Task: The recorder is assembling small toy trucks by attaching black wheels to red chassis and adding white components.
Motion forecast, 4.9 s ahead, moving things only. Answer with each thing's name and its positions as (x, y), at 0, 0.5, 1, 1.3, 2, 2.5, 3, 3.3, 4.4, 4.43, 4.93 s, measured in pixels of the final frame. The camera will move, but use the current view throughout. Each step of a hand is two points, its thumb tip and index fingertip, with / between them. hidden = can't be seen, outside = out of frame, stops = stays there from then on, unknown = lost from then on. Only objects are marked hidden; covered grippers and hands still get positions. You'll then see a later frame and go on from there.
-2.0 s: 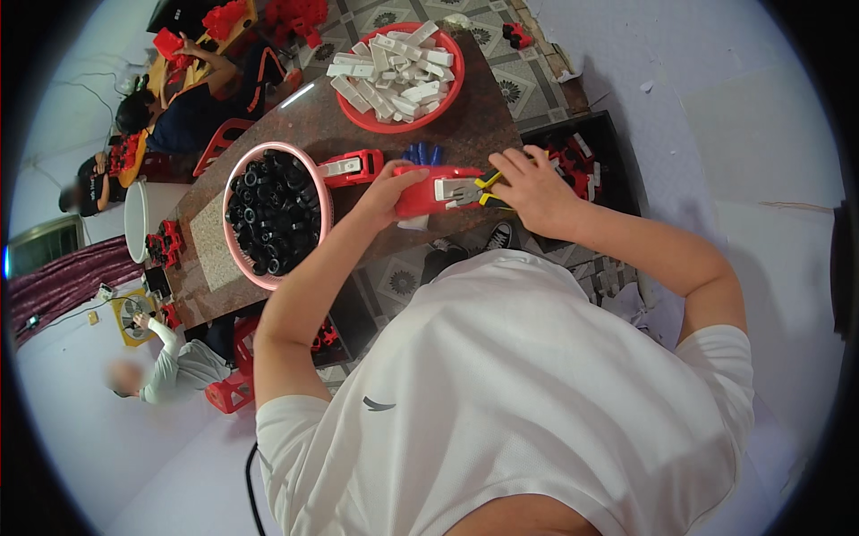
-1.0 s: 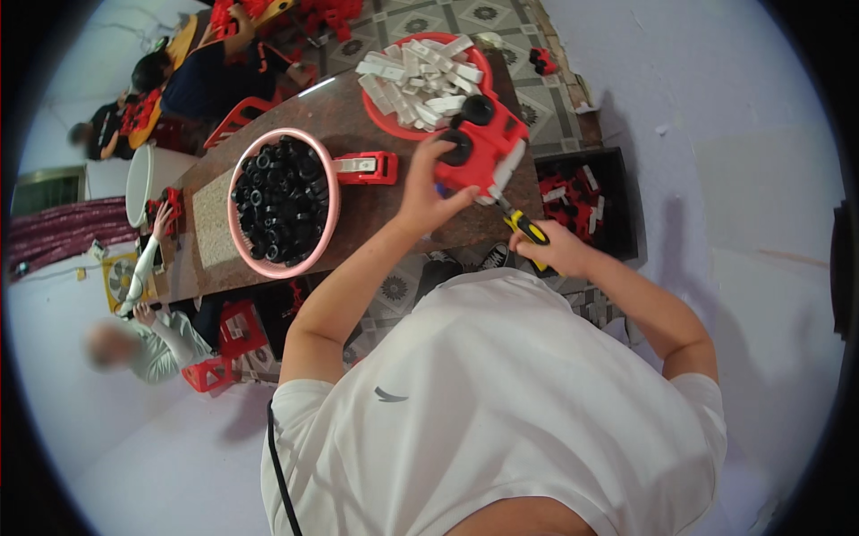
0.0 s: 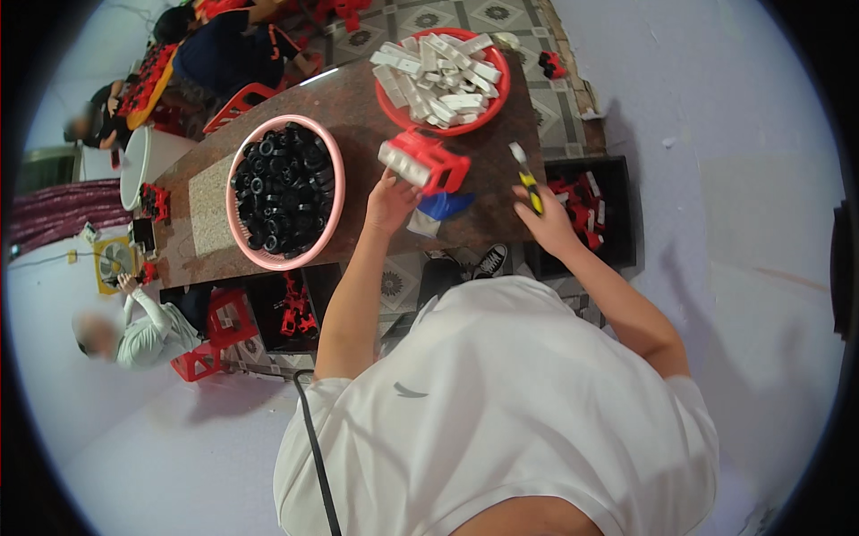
red toy truck with white ladder: (424, 162) (461, 155) (462, 154) (461, 197) (445, 262) (450, 266) (476, 153) (503, 154) hidden hidden hidden
yellow and black pliers: (529, 185) (503, 168) (516, 157) (520, 185) (513, 253) (517, 256) (550, 248) (562, 248) (515, 206) (507, 202) (455, 178)
blue work glove: (440, 208) (440, 208) (440, 208) (440, 208) (440, 208) (440, 208) (440, 208) (440, 208) (447, 168) (448, 167) (439, 169)
left hand: (391, 180)/(402, 162) (438, 183)/(420, 174) (454, 179)/(432, 147) (439, 201)/(447, 161) (431, 253)/(458, 224) (439, 262)/(472, 226) (434, 191)/(463, 172) (453, 185)/(485, 176) (456, 212)/(443, 187) (457, 214)/(443, 189) (384, 351)/(385, 356)
right hand: (519, 207)/(519, 189) (487, 183)/(490, 174) (512, 185)/(518, 166) (526, 212)/(522, 190) (524, 270)/(509, 239) (525, 267)/(519, 248) (536, 267)/(519, 259) (541, 268)/(524, 260) (524, 216)/(532, 218) (518, 208)/(526, 210) (482, 173)/(493, 160)

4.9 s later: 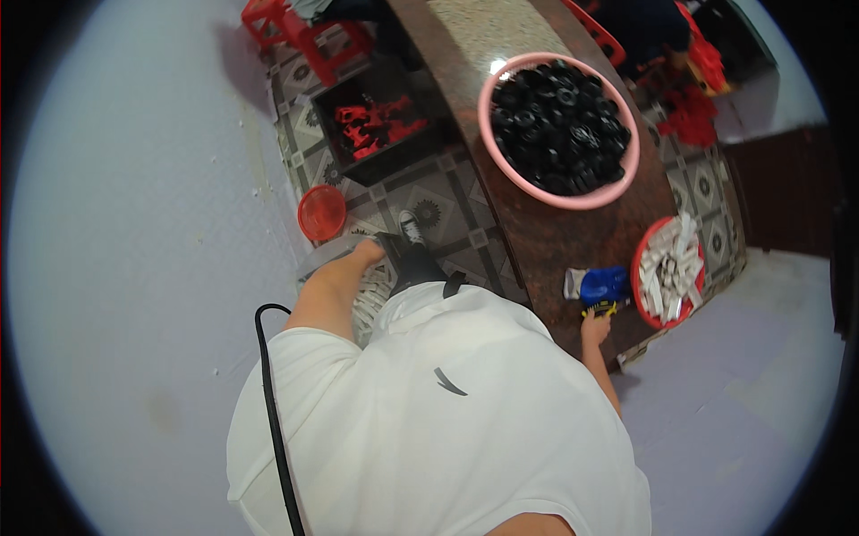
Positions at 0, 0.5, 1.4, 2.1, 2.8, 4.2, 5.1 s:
bunch of red toy chassis: (383, 131) (383, 131) (383, 131) (383, 131) (394, 135) (398, 146) (397, 144)
left hand: (388, 252)/(380, 251) (362, 178)/(358, 176) (377, 177)/(376, 162) (376, 175)/(377, 167) (374, 156)/(357, 169) (382, 150)/(378, 162) (380, 141)/(373, 148)
right hand: (589, 311)/(599, 315) (504, 247)/(509, 251) (464, 162)/(464, 169) (471, 171)/(474, 177) (417, 120)/(423, 119) (411, 119)/(418, 124) (407, 114)/(411, 122)

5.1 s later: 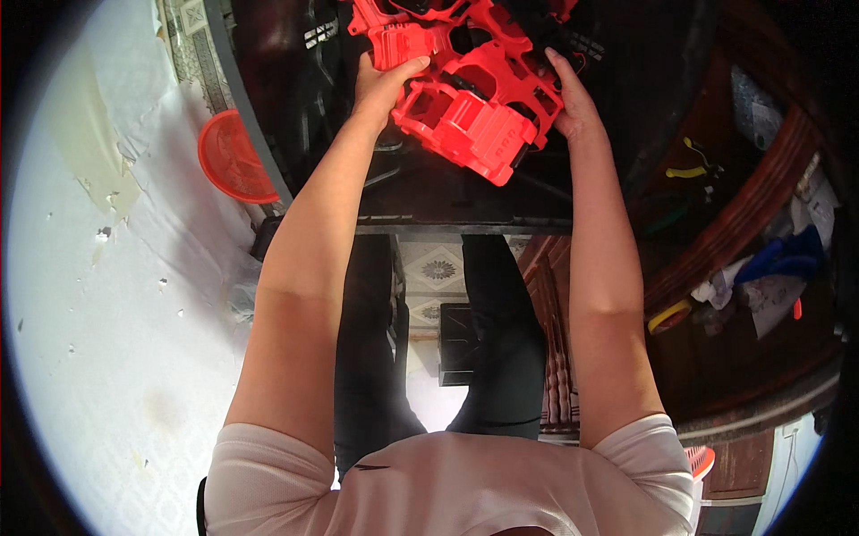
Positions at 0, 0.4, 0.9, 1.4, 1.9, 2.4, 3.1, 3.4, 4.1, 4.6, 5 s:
bunch of red toy chassis: (470, 91) (468, 132) (446, 384) (674, 534) (654, 481) (657, 477) (648, 484) stops
red toy chassis: hidden hidden hidden hidden hidden hidden hidden hidden (514, 36) (514, 36) (485, 62)
left hand: (424, 62)/(394, 50) (403, 99)/(393, 89) (325, 319)/(344, 311) outside (650, 490)/(687, 493) (639, 493)/(674, 493) (611, 511)/(623, 517) (598, 519)/(610, 524) (354, 331)/(342, 304) (422, 80)/(385, 38) (450, 51)/(423, 15)
right hand: (549, 48)/(537, 53) (561, 52)/(531, 60) (630, 445)/(580, 404) unknown

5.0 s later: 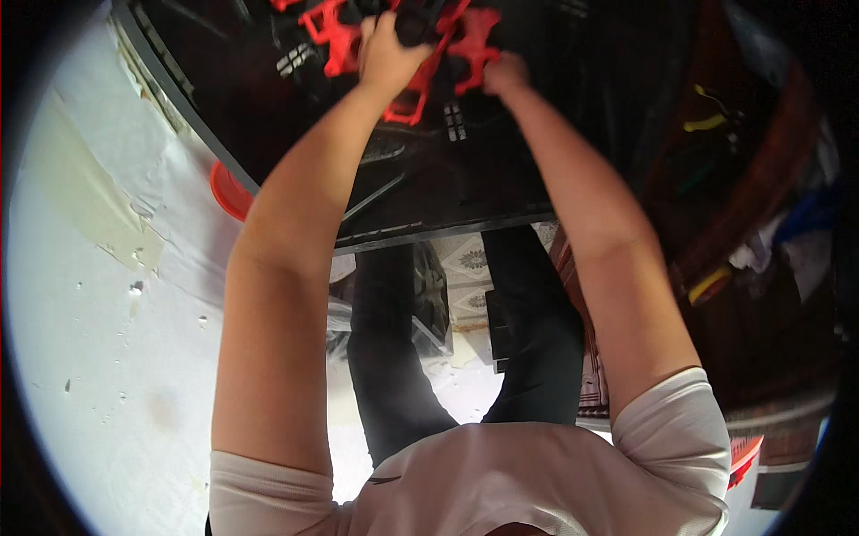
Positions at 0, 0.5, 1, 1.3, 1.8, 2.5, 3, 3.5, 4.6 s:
red toy chassis: (411, 83) (383, 217) outside outside (647, 516) (663, 520) (656, 511) (650, 507) (629, 526)
red toy chassis: (474, 50) (503, 302) outside outside (670, 519) hidden hidden hidden hidden
left hand: (436, 46)/(398, 15) (385, 279)/(369, 254) outside outside (624, 521)/(629, 508) (647, 522)/(652, 500) (638, 525)/(648, 500) (624, 517)/(640, 496) outside/(653, 527)
right hand: (479, 67)/(483, 68) (505, 243)/(506, 231) outside/(615, 535) (656, 509)/(659, 503) (657, 485)/(671, 483) (654, 529)/(665, 535) (703, 492)/(717, 499) (615, 524)/(656, 497) (638, 460)/(646, 448)

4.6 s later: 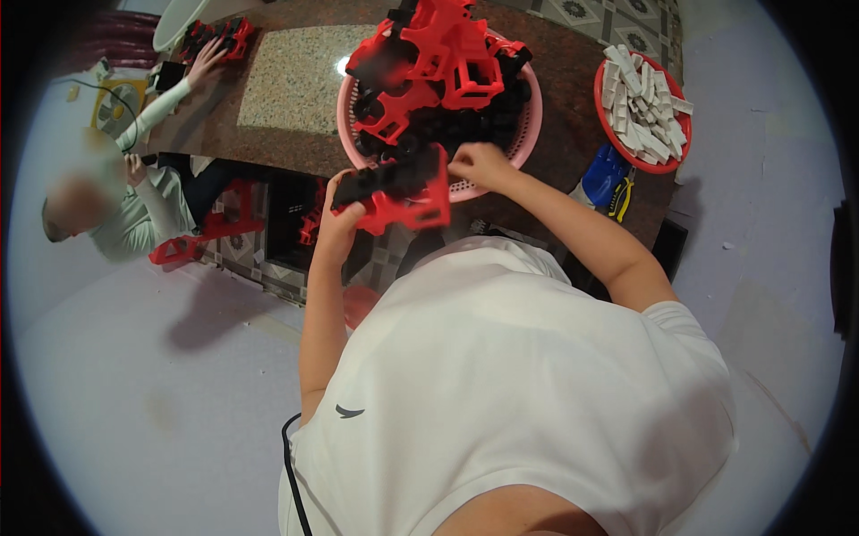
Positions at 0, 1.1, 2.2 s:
red toy chassis: (396, 190) (426, 226) (420, 206)
black toy wheel: hidden (403, 203) (400, 180)
left hand: (359, 202)/(354, 170) (381, 194)/(385, 193) (378, 184)/(386, 176)
right hand: (453, 168)/(453, 158) (401, 203)/(397, 190) (398, 173)/(402, 169)

